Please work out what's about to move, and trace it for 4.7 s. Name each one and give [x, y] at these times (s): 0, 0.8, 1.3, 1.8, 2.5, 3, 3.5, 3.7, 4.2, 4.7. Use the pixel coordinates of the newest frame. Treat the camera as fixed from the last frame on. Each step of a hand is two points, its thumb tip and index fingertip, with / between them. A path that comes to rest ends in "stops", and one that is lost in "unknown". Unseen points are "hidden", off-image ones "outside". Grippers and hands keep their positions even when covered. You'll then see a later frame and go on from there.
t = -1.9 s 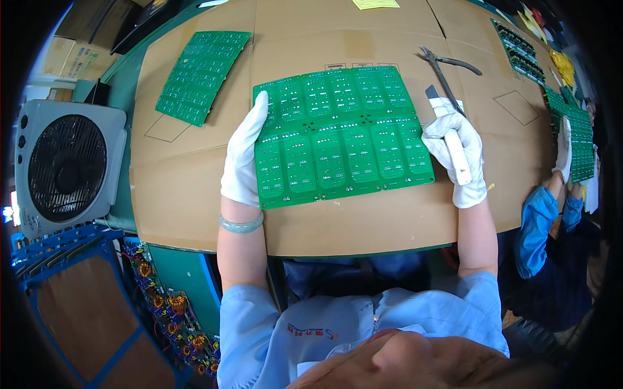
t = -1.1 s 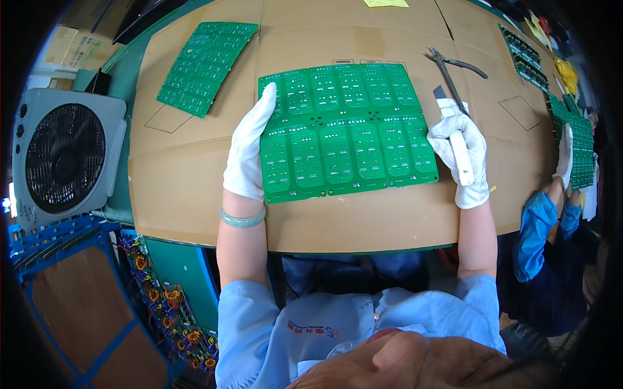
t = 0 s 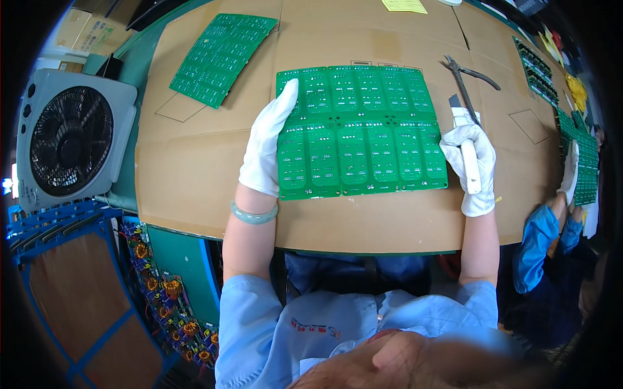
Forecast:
left hand: [291, 84]/[320, 86] [295, 88]/[314, 86] [295, 87]/[315, 89] [299, 90]/[314, 88] [295, 88]/[316, 88] [300, 90]/[317, 89] [252, 88]/[307, 80] [236, 95]/[297, 78] [233, 102]/[293, 80] [235, 104]/[298, 81]
right hand: [441, 147]/[451, 141] [445, 144]/[449, 137] [442, 143]/[450, 135] [442, 140]/[451, 134] [443, 138]/[452, 135] stops

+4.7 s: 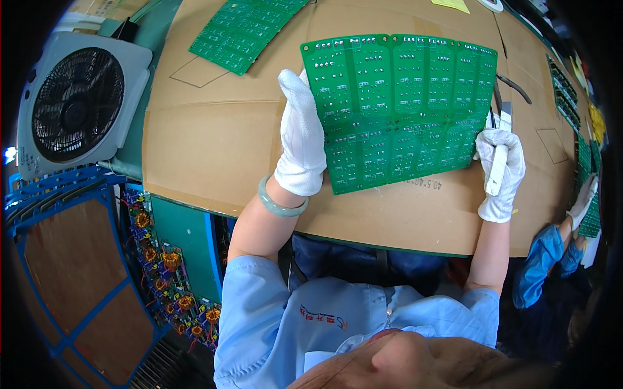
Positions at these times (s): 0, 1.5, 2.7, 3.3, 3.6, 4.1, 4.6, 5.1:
green circuit board panel: [407, 117] [406, 113] [400, 109] [407, 107] [408, 106] [407, 104] [423, 91] [422, 90]
left hand: [274, 68]/[343, 55] [304, 56]/[361, 61] unknown
right hand: [479, 142]/[489, 138] [485, 145]/[498, 141] [483, 141]/[494, 135] [479, 140]/[492, 135] [479, 139]/[492, 134] [481, 137]/[493, 133] [490, 131]/[503, 131] [490, 137]/[505, 138]

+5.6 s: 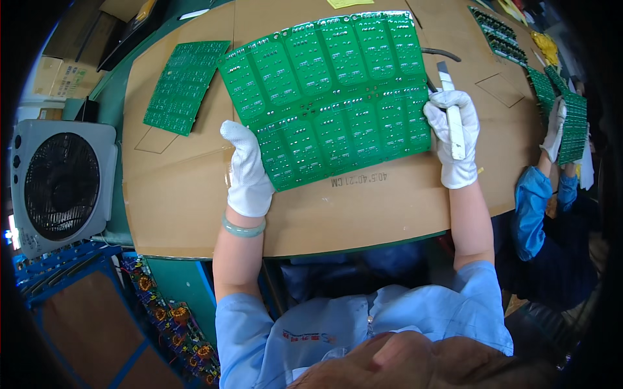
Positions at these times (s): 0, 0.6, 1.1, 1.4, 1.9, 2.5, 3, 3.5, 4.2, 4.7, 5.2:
green circuit board panel: [331, 99] [332, 90] [323, 87] [321, 89] [323, 92] [323, 93] [327, 83] [309, 30] [377, 2] [322, 8] [299, 9]
white utility knife: [453, 111] [471, 78] [446, 95] [442, 91] [439, 87] [437, 89] [445, 84] [475, 38] [545, 47] [483, 27] [451, 16]
left hand: [218, 120]/[274, 85] [217, 114]/[272, 79] [216, 108]/[267, 78] [212, 109]/[266, 77] [215, 105]/[270, 78] [222, 110]/[266, 84] [211, 99]/[256, 70] [162, 71]/[218, 30] [168, 30]/[215, 1] [162, 39]/outside [180, 40]/[214, 16]
right hand: [427, 109]/[439, 101] [453, 54]/[439, 41] [421, 70]/[404, 54] [417, 74]/[403, 61] [416, 81]/[406, 71] [413, 80]/[405, 72] [423, 70]/[412, 63] [439, 12]/outside [510, 13]/outside [446, 4]/outside outside

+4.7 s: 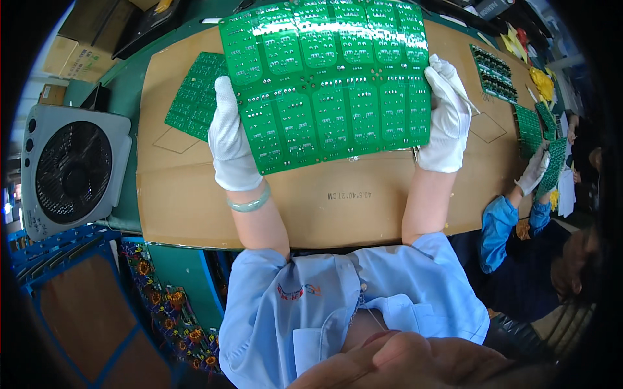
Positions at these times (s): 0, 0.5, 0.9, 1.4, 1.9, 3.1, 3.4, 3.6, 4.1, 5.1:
green circuit board panel: [336, 80] [318, 73] [311, 74] [309, 77] [310, 76] [326, 73] stops
white utility knife: [459, 92] [434, 83] [427, 87] [438, 94] [443, 101] [450, 98] stops
left hand: [214, 84]/[256, 58] [223, 80]/[250, 60] [216, 83]/[243, 63] [205, 88]/[232, 64] [202, 91]/[226, 65] [212, 86]/[241, 59] [216, 83]/[246, 55] [215, 84]/[248, 57] [216, 84]/[247, 58] [216, 89]/[245, 60]
right hand: [434, 71]/[433, 59] [408, 68]/[410, 61] [400, 71]/[403, 65] [407, 73]/[409, 69] [410, 79]/[412, 74] [421, 78]/[425, 68] [424, 77]/[424, 67] [423, 76]/[423, 67] [423, 73]/[421, 66] [424, 73]/[415, 68]

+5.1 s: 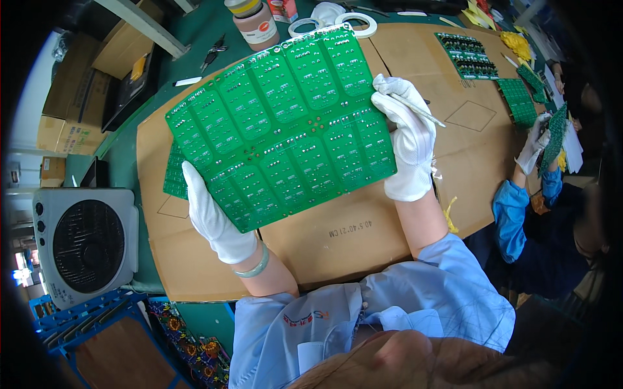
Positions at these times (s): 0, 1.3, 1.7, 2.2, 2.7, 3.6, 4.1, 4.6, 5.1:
green circuit board panel: [284, 133] [287, 136] [288, 135] [290, 135] [294, 136] [295, 133] [297, 131] stops
white utility knife: [418, 109] [418, 103] [416, 101] [413, 95] [405, 96] [405, 92] [402, 94] [403, 96] [405, 99]
left hand: [189, 172]/[207, 137] [191, 172]/[212, 143] [195, 172]/[215, 145] [197, 171]/[221, 144] [204, 164]/[227, 138] [203, 157]/[228, 130] [215, 156]/[230, 136] [237, 158]/[226, 138] [229, 161]/[227, 140]
right hand: [384, 96]/[374, 93] [388, 93]/[380, 83] [388, 89]/[380, 81] [386, 87]/[380, 79] [379, 90]/[373, 80] [379, 89]/[371, 79] [378, 87]/[371, 79] [380, 87]/[373, 79] [384, 88]/[379, 80]

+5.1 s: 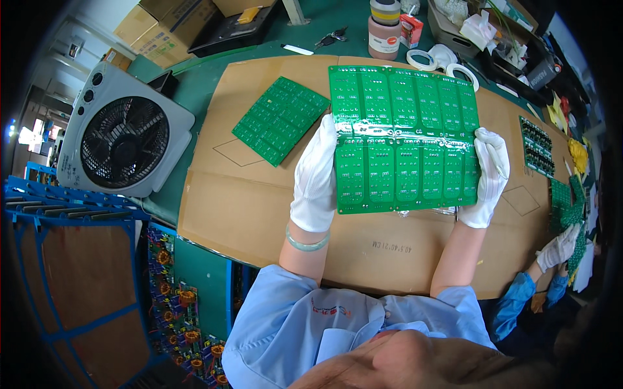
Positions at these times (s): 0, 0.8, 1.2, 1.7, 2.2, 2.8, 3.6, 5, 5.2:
white utility knife: [492, 159] [501, 172] [502, 174] [503, 171] [504, 176] [503, 176] [501, 173] [499, 167] [500, 167]
left hand: [339, 134]/[341, 116] [320, 125]/[342, 110] [319, 131]/[335, 112] [324, 135]/[336, 117] [328, 137]/[336, 115] [324, 135]/[339, 112] [359, 151]/[351, 114] [353, 147]/[351, 111] [353, 148]/[351, 111]
right hand: [481, 142]/[480, 135] [489, 149]/[492, 143] [488, 152]/[494, 149] [488, 153]/[496, 149] [487, 154]/[499, 156] [486, 154]/[498, 159] [482, 157]/[494, 158] [494, 154]/[493, 150] [493, 155]/[493, 151]

